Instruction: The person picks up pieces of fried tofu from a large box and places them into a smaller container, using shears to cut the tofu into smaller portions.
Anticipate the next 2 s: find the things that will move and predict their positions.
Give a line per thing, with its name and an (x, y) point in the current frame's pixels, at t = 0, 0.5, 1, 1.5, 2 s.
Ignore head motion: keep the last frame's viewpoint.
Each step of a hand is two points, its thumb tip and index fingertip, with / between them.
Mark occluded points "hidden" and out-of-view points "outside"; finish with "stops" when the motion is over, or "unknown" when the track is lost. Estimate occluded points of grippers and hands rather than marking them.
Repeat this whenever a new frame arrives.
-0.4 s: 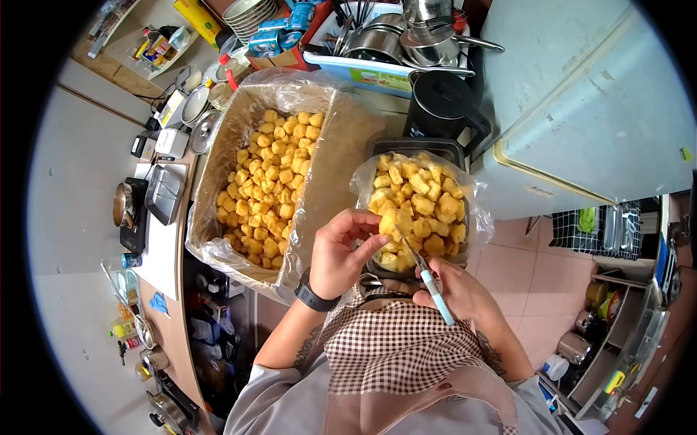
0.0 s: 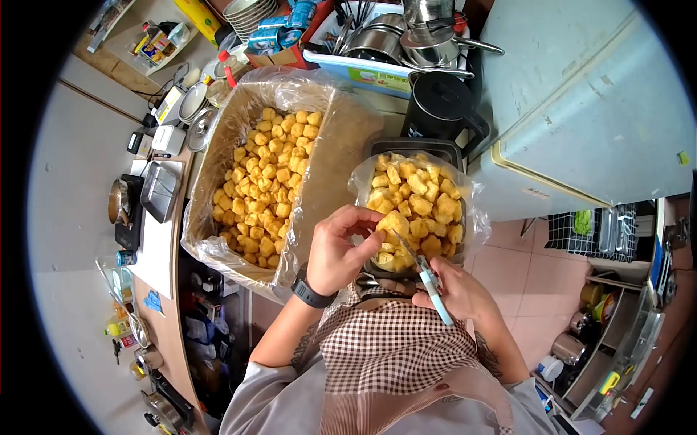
shears with light blue handles: (425, 273) (420, 269) (447, 270) (456, 249) (439, 221)
left hand: (379, 234)/(378, 220) (387, 231)/(382, 223) (402, 217)/(409, 207) (370, 163)/(376, 157) (378, 137)/(380, 132)
right hand: (411, 304)/(433, 276) (406, 290)/(429, 276) (440, 288)/(448, 290) (445, 263)/(466, 277) (444, 234)/(462, 240)

